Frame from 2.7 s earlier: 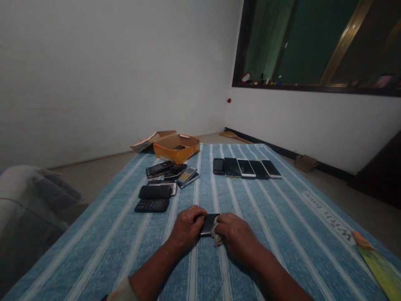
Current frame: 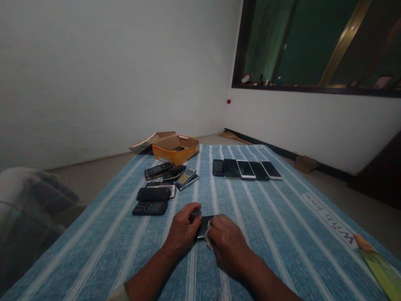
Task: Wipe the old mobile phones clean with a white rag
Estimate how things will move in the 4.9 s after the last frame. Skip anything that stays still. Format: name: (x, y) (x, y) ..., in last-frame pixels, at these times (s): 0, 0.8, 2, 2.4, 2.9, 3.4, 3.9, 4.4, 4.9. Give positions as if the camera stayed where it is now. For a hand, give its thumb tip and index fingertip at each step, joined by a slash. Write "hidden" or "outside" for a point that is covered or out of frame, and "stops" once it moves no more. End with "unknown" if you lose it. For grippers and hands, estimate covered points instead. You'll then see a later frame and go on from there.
white rag: (209, 235) (212, 233) (206, 231) (217, 231) (215, 231) (208, 232) (205, 229) (209, 228) (212, 229)
left hand: (199, 216)/(202, 208) (200, 215)/(201, 206) (195, 217)/(199, 205) (196, 218)/(201, 207) (196, 218)/(202, 208) (197, 217)/(201, 218) stops
right hand: (213, 238)/(208, 243) (217, 235)/(212, 240) (210, 235)/(205, 240) (223, 232)/(218, 237) (219, 232)/(215, 239) (212, 235)/(209, 242) (210, 234)/(206, 240) (213, 232)/(210, 238) (216, 231)/(214, 239)

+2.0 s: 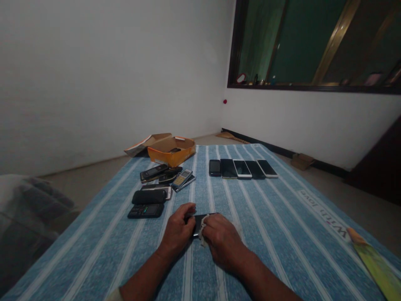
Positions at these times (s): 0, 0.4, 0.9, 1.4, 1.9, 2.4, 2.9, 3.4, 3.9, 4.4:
white rag: (202, 232) (214, 231) (212, 231) (204, 232) (202, 230) (205, 229) (208, 230) (208, 230) (209, 228) (210, 227)
left hand: (192, 218)/(196, 206) (192, 219)/(198, 208) (192, 219)/(198, 209) (193, 218)/(197, 219) (193, 218)/(196, 221) (194, 217)/(197, 221) (194, 219)/(199, 222) (195, 218)/(200, 220) stops
right hand: (206, 235)/(202, 240) (220, 232)/(215, 237) (216, 232)/(212, 239) (209, 235)/(206, 242) (207, 235)/(203, 241) (210, 233)/(206, 239) (213, 232)/(211, 239) (212, 232)/(209, 240) (214, 230)/(211, 237) (215, 230)/(211, 238)

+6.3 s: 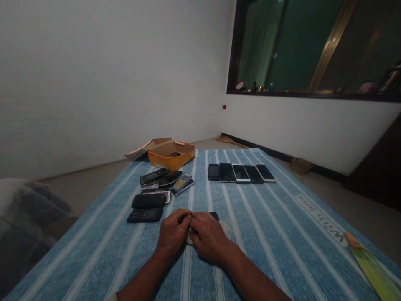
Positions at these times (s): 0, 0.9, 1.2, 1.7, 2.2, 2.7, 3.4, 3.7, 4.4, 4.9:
black smartphone: (208, 218) (210, 220) (207, 222) (203, 225) (198, 229) (199, 229) (201, 228) stops
white rag: (190, 236) (190, 237) (195, 235) (194, 235) (209, 232) (212, 231) (211, 230) (211, 232) (209, 236) (210, 237)
left hand: (190, 216)/(193, 216) (190, 216)/(193, 216) (191, 217)/(194, 218) (191, 217)/(194, 218) (190, 217)/(195, 218) (190, 219)/(195, 221) (191, 219)/(196, 222) (191, 219)/(196, 222) (195, 223)/(199, 222) (204, 238)/(206, 222)
right hand: (193, 234)/(186, 230) (188, 240)/(187, 229) (192, 241)/(191, 233) (191, 240)/(190, 234) (209, 238)/(205, 230) (214, 237)/(209, 227) (215, 234)/(211, 233) (217, 234)/(212, 238) stops

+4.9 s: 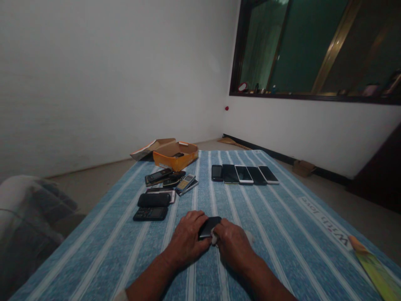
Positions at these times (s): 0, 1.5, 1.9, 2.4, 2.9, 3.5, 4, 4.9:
black smartphone: (207, 227) (209, 223) (209, 221) (207, 218) (206, 217) (205, 218) (209, 220) (219, 236)
white rag: (214, 237) (219, 221) (222, 225) (223, 235) (221, 236) (221, 236) (225, 235) (240, 235)
left hand: (208, 237)/(210, 222) (210, 232)/(211, 215) (211, 228)/(209, 212) (211, 225)/(205, 209) (209, 225)/(201, 208) (210, 223)/(203, 212) (213, 227)/(208, 219) (219, 249)/(216, 233)
right hand: (221, 236)/(214, 239) (220, 218)/(216, 210) (218, 217)/(216, 211) (219, 216)/(218, 217) (218, 216)/(218, 217) (217, 217)/(217, 216) (221, 212)/(219, 212) (224, 212)/(226, 220)

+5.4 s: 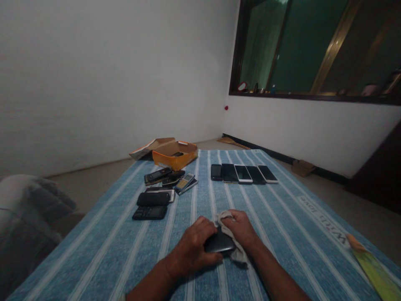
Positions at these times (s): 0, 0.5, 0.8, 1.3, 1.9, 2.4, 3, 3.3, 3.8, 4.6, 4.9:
black smartphone: (217, 242) (214, 237) (213, 240) (212, 239) (205, 236) (203, 236) (211, 233) (210, 234) (211, 234) (204, 237) (204, 237)
white rag: (234, 239) (219, 222) (215, 228) (214, 227) (211, 224) (201, 229) stops
left hand: (219, 255)/(216, 243) (212, 242)/(212, 239) (212, 244)/(217, 236) (213, 243)/(213, 234) (198, 249)/(205, 227) (203, 242)/(202, 211) (203, 242)/(204, 210) stops
right hand: (221, 219)/(222, 226) (226, 224)/(216, 218) (219, 227)/(212, 226) (217, 227)/(211, 226) (217, 227)/(212, 228) (205, 230)/(198, 229) (199, 231)/(194, 230) (200, 230)/(195, 229) (200, 231)/(195, 231) (205, 231)/(200, 231) (203, 232)/(199, 230)

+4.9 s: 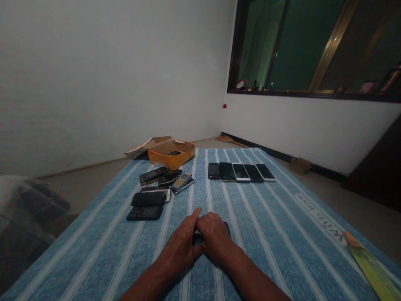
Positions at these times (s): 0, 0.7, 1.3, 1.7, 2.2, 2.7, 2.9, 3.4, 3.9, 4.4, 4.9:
black smartphone: (200, 237) (201, 236) (199, 235) (199, 236) (199, 238) (198, 237) (198, 238) (202, 239) (204, 236) (215, 232) (202, 237)
white rag: (197, 232) (201, 228) (201, 230) (201, 230) (200, 232) (201, 231) (201, 230) (203, 235) (201, 235) (205, 236) (208, 238)
left hand: (200, 244)/(202, 208) (198, 248)/(202, 210) (198, 246)/(202, 212) (196, 248)/(203, 215) (198, 246)/(204, 221) (198, 246)/(206, 220) (198, 247)/(206, 225) stops
right hand: (199, 232)/(195, 230) (206, 229)/(203, 229) (205, 234)/(201, 232) (204, 235)/(199, 227) (201, 235)/(196, 227) (200, 234)/(193, 229) (202, 235)/(194, 229) (207, 234)/(200, 232) (205, 240)/(197, 229) (194, 239)/(187, 230) (217, 246)/(205, 234)

